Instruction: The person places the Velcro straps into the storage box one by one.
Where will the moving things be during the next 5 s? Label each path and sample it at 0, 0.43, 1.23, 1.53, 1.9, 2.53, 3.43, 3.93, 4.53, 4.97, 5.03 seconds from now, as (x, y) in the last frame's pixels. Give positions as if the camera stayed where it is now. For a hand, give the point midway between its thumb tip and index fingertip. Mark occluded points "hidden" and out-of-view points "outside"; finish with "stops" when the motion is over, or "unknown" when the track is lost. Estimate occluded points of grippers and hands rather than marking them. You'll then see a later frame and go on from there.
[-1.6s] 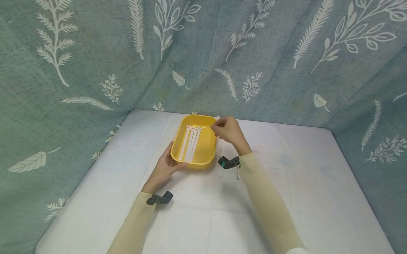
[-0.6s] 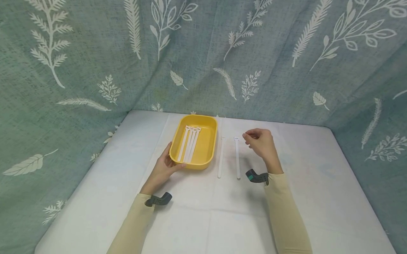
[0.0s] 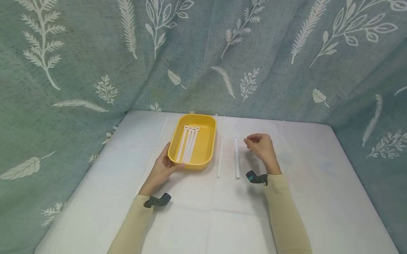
white Velcro strap: (237, 157) (237, 157) (237, 157) (237, 157) (236, 157) (235, 157) (233, 153) (232, 151) (229, 147) (223, 143) (222, 142)
right hand: (238, 139) (237, 145) (232, 150) (231, 152) (229, 153) (229, 153) (227, 151) (227, 148) (223, 144) (218, 140) (217, 139)

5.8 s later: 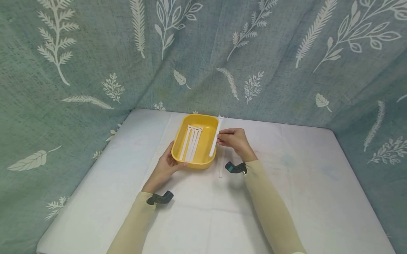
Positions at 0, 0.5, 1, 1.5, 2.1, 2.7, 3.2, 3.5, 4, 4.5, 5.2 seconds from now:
white Velcro strap: (216, 137) (213, 135) (208, 135) (205, 135) (201, 137) (197, 142) stops
right hand: (211, 134) (207, 133) (203, 133) (199, 134) (197, 139) (195, 139) (194, 140) (194, 140) (193, 141) (197, 130) (214, 130)

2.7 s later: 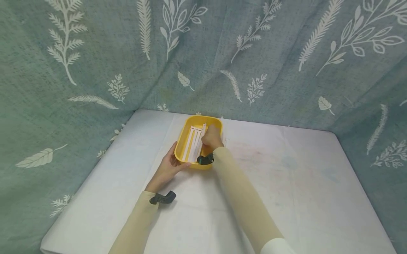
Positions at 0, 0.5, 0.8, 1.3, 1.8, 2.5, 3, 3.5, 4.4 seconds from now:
right hand: (198, 140) (197, 141) (196, 141) (196, 142) (200, 131) (217, 131) (225, 136) (229, 141) (226, 149)

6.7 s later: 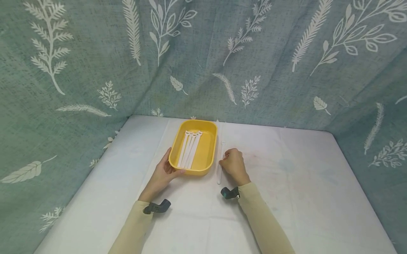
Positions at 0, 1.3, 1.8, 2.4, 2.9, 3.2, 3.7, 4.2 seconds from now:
white Velcro strap: (220, 163) (221, 163) (220, 159) (222, 156) (223, 155) (223, 153) (222, 152) (219, 149)
right hand: (215, 158) (214, 158) (214, 157) (216, 153) (216, 152) (217, 150) (216, 148) (213, 145)

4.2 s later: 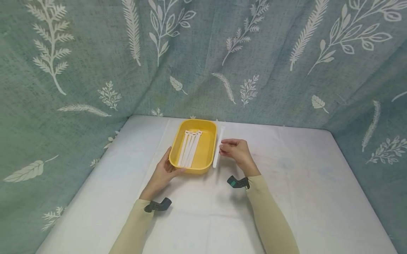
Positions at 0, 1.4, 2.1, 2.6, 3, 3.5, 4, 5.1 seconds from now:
white Velcro strap: (218, 147) (208, 140) (205, 141) (201, 143) (197, 147) (196, 149) stops
right hand: (213, 144) (202, 138) (199, 139) (196, 140) (197, 143) (192, 144) stops

